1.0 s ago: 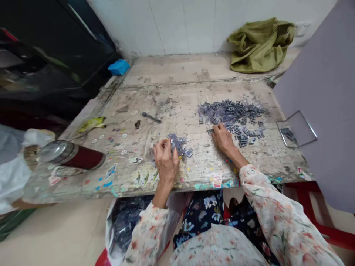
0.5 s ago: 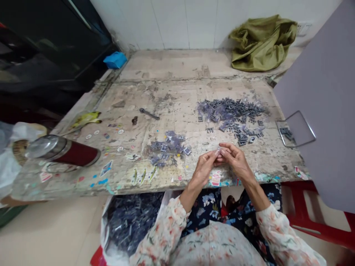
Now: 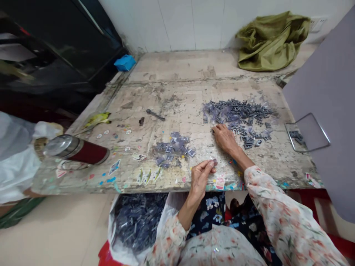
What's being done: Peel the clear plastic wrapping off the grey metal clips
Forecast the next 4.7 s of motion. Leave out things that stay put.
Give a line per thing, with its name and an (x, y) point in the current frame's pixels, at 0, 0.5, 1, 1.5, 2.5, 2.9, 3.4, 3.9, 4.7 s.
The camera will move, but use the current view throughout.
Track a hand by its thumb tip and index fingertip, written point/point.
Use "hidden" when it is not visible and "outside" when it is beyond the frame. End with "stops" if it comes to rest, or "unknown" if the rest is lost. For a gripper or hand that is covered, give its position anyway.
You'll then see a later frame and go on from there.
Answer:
grey metal clip: (214, 129) (242, 166) (241, 170) (234, 181) (234, 190) (234, 187) (234, 187) (233, 177) (233, 177)
clear plastic wrapper: (214, 163) (223, 170) (228, 177) (231, 180) (231, 187) (232, 184) (232, 185) (232, 176) (231, 176)
left hand: (215, 162)/(216, 161) (224, 170)/(225, 173) (229, 176)/(230, 178) (233, 178)/(235, 181) (235, 184)/(231, 191) (236, 185)/(237, 183) (236, 186)/(237, 188) (232, 178)/(236, 178) (229, 179)/(235, 178)
right hand: (216, 132)/(212, 130) (245, 162)/(245, 157) (245, 174)/(240, 169) (239, 191)/(234, 181) (239, 198)/(234, 184) (239, 195)/(233, 179) (237, 194)/(234, 183) (238, 185)/(232, 177) (236, 180)/(232, 177)

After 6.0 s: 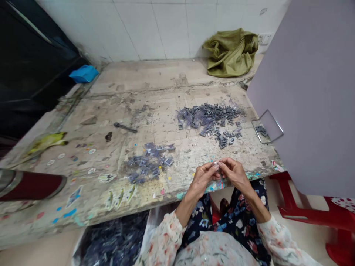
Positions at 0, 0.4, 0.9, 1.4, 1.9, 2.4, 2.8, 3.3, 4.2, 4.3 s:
clear plastic wrapper: (216, 166) (210, 166) (208, 169) (208, 174) (207, 178) stops
grey metal clip: hidden hidden (213, 138) (218, 165) (209, 178) stops
left hand: (221, 166)/(222, 165) (211, 164)/(213, 164) (207, 165)/(210, 167) (208, 170)/(208, 175) (208, 174)/(210, 180) (209, 175)/(212, 179) (210, 179)/(215, 178) (209, 183)/(214, 176) (208, 187)/(214, 178) (207, 184)/(212, 179)
right hand: (217, 164)/(217, 166) (215, 135)/(212, 133) (212, 141)/(212, 141) (222, 166)/(217, 164) (217, 186)/(209, 180) (217, 188)/(212, 181) (216, 189)/(211, 180) (216, 188)/(212, 182) (212, 185)/(209, 179) (214, 184)/(210, 179)

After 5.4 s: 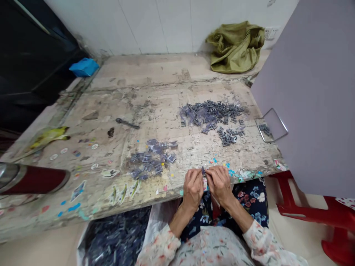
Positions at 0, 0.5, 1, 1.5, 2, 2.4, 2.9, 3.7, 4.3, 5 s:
clear plastic wrapper: hidden hidden (228, 150) (214, 170) (211, 173) (204, 174) (205, 177) (210, 177) (210, 176) (214, 179)
grey metal clip: hidden hidden hidden hidden (225, 155) (213, 173) (212, 173) (211, 179) (211, 178) (215, 180)
left hand: (202, 178)/(208, 172) (162, 154)/(162, 144) (205, 171)/(210, 165) (216, 176)/(217, 172) (210, 173)/(213, 173) (204, 174)/(207, 176) (204, 175)/(206, 176) (209, 180)/(215, 176) (208, 186)/(211, 174) (211, 189)/(216, 179)
right hand: (208, 175)/(204, 173) (243, 131)/(237, 127) (231, 155)/(227, 152) (217, 171)/(215, 168) (223, 154)/(225, 154) (216, 169)/(216, 171) (219, 177)/(212, 173) (215, 188)/(211, 182) (213, 185)/(214, 182) (215, 187)/(216, 185)

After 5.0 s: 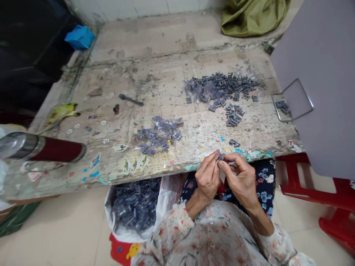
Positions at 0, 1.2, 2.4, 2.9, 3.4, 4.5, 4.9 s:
clear plastic wrapper: (220, 155) (217, 154) hidden hidden outside hidden hidden
grey metal clip: (221, 157) (217, 154) hidden hidden outside hidden hidden
right hand: (221, 163)/(221, 161) (222, 158)/(218, 155) unknown

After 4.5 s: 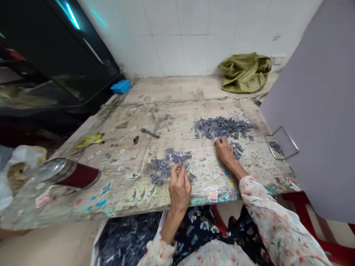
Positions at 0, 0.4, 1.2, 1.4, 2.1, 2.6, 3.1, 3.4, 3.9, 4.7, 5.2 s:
clear plastic wrapper: hidden (224, 152) (223, 173) (220, 176) (211, 179) (221, 181) (227, 184) (229, 187) (231, 186) (228, 186) (222, 185)
grey metal clip: hidden hidden (220, 165) (220, 165) (218, 166) (223, 175) (234, 177) (231, 187) (232, 186) (229, 186) (222, 185)
left hand: (184, 173)/(186, 164) (209, 165)/(213, 159) (222, 167)/(229, 177) (222, 173)/(223, 179) (211, 177)/(213, 179) (224, 183)/(225, 184) (229, 183)/(230, 186) (230, 185)/(233, 185) (229, 187)/(236, 184) (227, 190)/(233, 187) (219, 186)/(225, 182)
right hand: (217, 145)/(215, 144) (227, 155)/(224, 154) (230, 178)/(224, 172) (228, 188)/(220, 184) (221, 169)/(216, 166) (228, 180)/(224, 176) (237, 186)/(235, 181) (236, 197)/(232, 189) (234, 194)/(234, 185) (233, 192)/(229, 187) (228, 189)/(223, 183)

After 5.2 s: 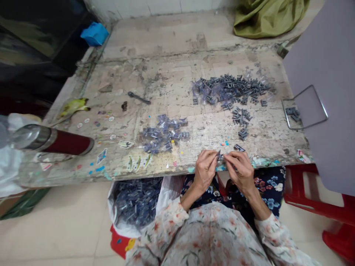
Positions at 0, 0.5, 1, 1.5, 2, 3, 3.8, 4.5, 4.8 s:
bunch of clear plastic wrappers and clips: (208, 91) (208, 91) (208, 91) (208, 91) (218, 91) (236, 117) stops
clear plastic wrapper: hidden hidden hidden hidden hidden hidden (236, 145) (215, 152) (220, 154)
grey metal clip: hidden hidden hidden hidden hidden (226, 129) (226, 129) (225, 128) (225, 138)
left hand: (217, 157)/(223, 154) (216, 163)/(223, 155) (181, 141)/(182, 132) (207, 145)/(210, 136) (204, 143)/(205, 134) (205, 143)/(207, 135) (221, 147)/(224, 143) (218, 150)/(220, 151) (221, 153)/(222, 154)
right hand: (227, 161)/(222, 155) (223, 162)/(220, 161) (240, 143)/(238, 137) (228, 122)/(225, 117) (198, 88)/(200, 81) (256, 78)/(256, 78) (237, 147)/(238, 137) (225, 129)/(226, 129) (228, 142)/(227, 135)

